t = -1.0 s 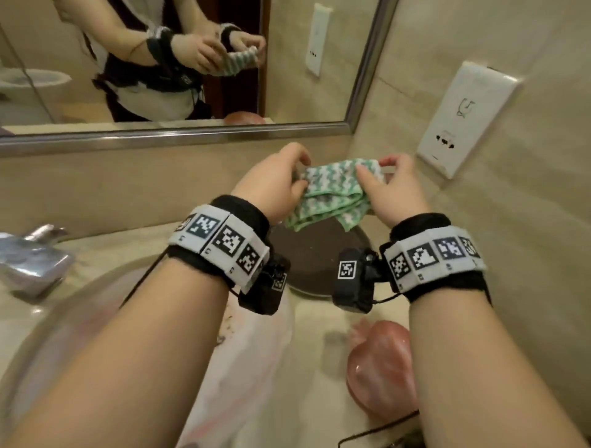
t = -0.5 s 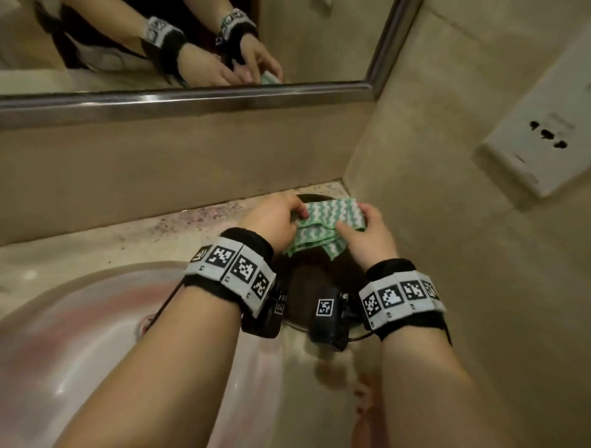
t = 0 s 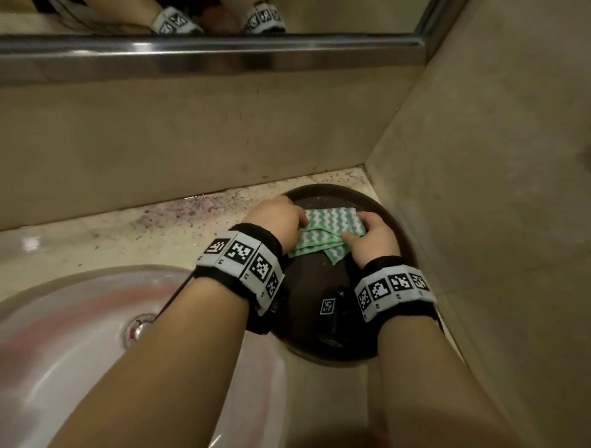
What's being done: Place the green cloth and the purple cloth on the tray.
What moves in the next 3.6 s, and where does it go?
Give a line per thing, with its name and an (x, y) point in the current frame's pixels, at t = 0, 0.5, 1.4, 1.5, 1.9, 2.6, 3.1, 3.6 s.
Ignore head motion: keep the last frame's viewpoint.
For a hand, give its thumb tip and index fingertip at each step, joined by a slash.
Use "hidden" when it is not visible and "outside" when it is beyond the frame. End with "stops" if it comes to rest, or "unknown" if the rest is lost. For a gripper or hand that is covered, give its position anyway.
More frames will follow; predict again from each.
purple cloth: hidden hidden hidden hidden hidden outside outside (330, 332)
left hand: (296, 226)/(308, 217) (302, 222)/(303, 199) unknown
right hand: (344, 227)/(354, 212) (350, 216)/(365, 194) outside outside unknown

